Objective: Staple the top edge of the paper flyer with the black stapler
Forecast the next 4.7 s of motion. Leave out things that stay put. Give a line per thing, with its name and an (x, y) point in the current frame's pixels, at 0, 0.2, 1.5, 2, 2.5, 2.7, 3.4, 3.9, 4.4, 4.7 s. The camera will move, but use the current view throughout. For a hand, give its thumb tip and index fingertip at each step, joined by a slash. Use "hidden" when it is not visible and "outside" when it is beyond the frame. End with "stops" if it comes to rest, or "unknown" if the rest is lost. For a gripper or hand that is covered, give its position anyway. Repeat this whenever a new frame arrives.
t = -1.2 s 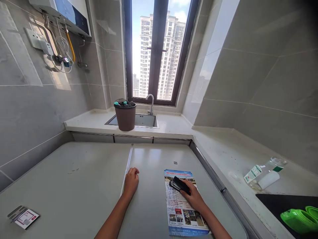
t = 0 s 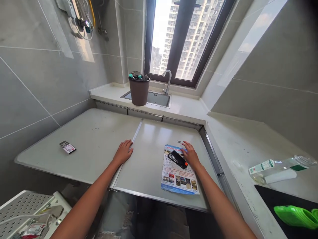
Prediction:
black stapler: (178, 159) (178, 159) (178, 159) (160, 160) (169, 157) (174, 158) (164, 163) stops
small strip of staples: (179, 141) (179, 141) (142, 137) stops
right hand: (182, 148)/(181, 144) (176, 147)/(178, 142) (165, 150)/(164, 144) (159, 165)/(161, 155) (170, 160)/(170, 153) (176, 161)/(176, 154) (166, 165)/(164, 158) (177, 161)/(174, 168) (176, 161)/(175, 169) (162, 165)/(163, 159)

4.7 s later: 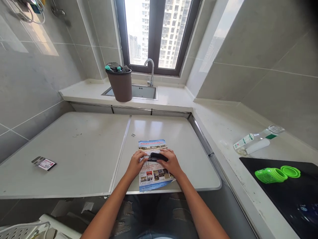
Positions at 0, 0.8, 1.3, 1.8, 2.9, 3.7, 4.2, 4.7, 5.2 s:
black stapler: (158, 157) (148, 154) (163, 156) (163, 159) (163, 159) (162, 158) (158, 156) (157, 158) (158, 159)
small strip of staples: (133, 135) (133, 135) (133, 135) (133, 135) (133, 135) (140, 142) (145, 148) hidden hidden
small strip of staples: hidden hidden (139, 151) (148, 163) (173, 133) stops
left hand: (148, 158)/(148, 157) (137, 150)/(139, 147) (139, 149)/(139, 148) (149, 162)/(147, 159) (140, 150)/(140, 159) (133, 139)/(137, 138) (144, 152)/(147, 152) (148, 157)/(148, 156) (148, 156)/(147, 156)
right hand: (157, 159)/(158, 154) (149, 161)/(141, 161) (163, 159)/(163, 155) (151, 171)/(146, 171) (174, 133)/(173, 135) (161, 159)/(160, 154) (157, 158)/(156, 152) (157, 161)/(155, 156) (157, 161)/(156, 156)

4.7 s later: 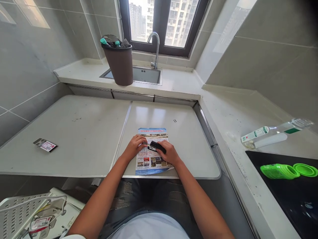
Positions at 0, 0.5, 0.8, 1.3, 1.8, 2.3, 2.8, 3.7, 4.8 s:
black stapler: (157, 147) (157, 147) (157, 147) (161, 145) (160, 148) (158, 150) (174, 135) (167, 132) (163, 143)
printed paper flyer: (153, 152) (153, 152) (153, 152) (153, 152) (153, 152) (153, 152) (152, 151) (167, 153) (167, 153)
left hand: (147, 144)/(147, 144) (148, 143)/(147, 144) (148, 145)/(147, 145) (147, 146)/(150, 144) (149, 151)/(148, 145) (149, 149)/(147, 144) (148, 146)/(149, 140) (147, 147)/(149, 141) (140, 135)/(141, 136)
right hand: (157, 149)/(155, 145) (157, 149)/(155, 144) (157, 149)/(155, 144) (161, 147)/(159, 142) (158, 152)/(157, 146) (156, 152)/(154, 147) (178, 134)/(176, 131) (173, 137)/(164, 131) (170, 145)/(167, 136)

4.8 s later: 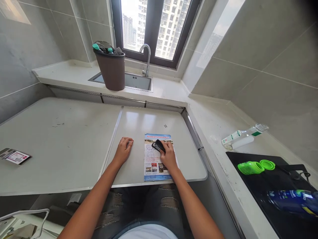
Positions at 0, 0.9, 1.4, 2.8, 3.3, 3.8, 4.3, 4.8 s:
black stapler: (159, 147) (133, 147) (133, 147) (133, 147) (147, 145) (152, 136) (152, 131) (152, 133)
small strip of staples: (165, 126) (167, 125) hidden (131, 124) stops
left hand: (132, 141)/(134, 142) (130, 140)/(132, 143) (104, 147)/(103, 148) (104, 147)/(104, 149) (103, 147)/(103, 149) (143, 144)/(144, 137) (144, 143)/(145, 139) (145, 142)/(144, 140)
right hand: (162, 150)/(159, 141) (160, 134)/(163, 127) (137, 133)/(141, 125) (146, 142)/(146, 143) (147, 148)/(148, 147) (151, 143)/(151, 139) (157, 136)/(157, 136) (158, 134)/(159, 139)

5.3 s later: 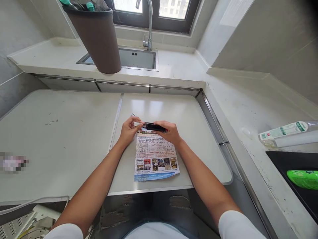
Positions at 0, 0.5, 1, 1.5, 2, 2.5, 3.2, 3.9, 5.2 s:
black stapler: (155, 127) (153, 125) (154, 128) (159, 122) (159, 137) (157, 137) (161, 136) (161, 136) (158, 129)
small strip of staples: hidden hidden hidden (141, 121) (142, 122) (148, 126) (165, 121) (179, 116) (179, 116)
left hand: (144, 125)/(142, 123) (142, 119)/(143, 118) (143, 120)/(141, 119) (142, 119)/(141, 117) (145, 122)/(145, 117) (151, 129)/(147, 124) (141, 122)/(143, 120) (136, 125)/(141, 119) (147, 129)/(148, 129)
right hand: (154, 131)/(152, 126) (155, 131)/(148, 130) (153, 133)/(147, 131) (161, 124)/(156, 120) (159, 139)/(157, 135) (156, 138)/(148, 132) (169, 118)/(166, 116) (165, 123)/(166, 127) (157, 132)/(157, 127)

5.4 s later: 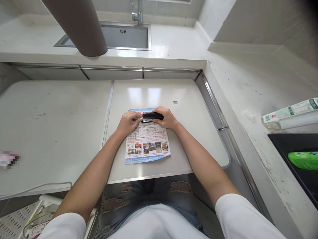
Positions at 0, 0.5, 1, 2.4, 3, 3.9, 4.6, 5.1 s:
black stapler: (153, 117) (154, 116) (155, 120) (135, 131) (135, 131) (135, 131) (135, 131) (144, 129)
printed paper flyer: (147, 136) (147, 136) (147, 136) (147, 136) (147, 136) (147, 136) (138, 142) (146, 140)
small strip of staples: (175, 102) (175, 102) (175, 102) hidden hidden (129, 103) (151, 102) (170, 100)
left hand: (142, 119)/(143, 119) (143, 119)/(144, 115) (145, 126)/(142, 117) (118, 109)/(113, 117) (94, 109)/(105, 118) (130, 109)/(131, 113) (138, 118)/(141, 115) (142, 118)/(143, 113)
right hand: (152, 120)/(151, 115) (153, 119)/(152, 113) (155, 125)/(153, 117) (157, 111)/(158, 102) (127, 113)/(124, 102) (135, 115)/(130, 105) (170, 106)/(171, 99) (145, 131)/(140, 125)

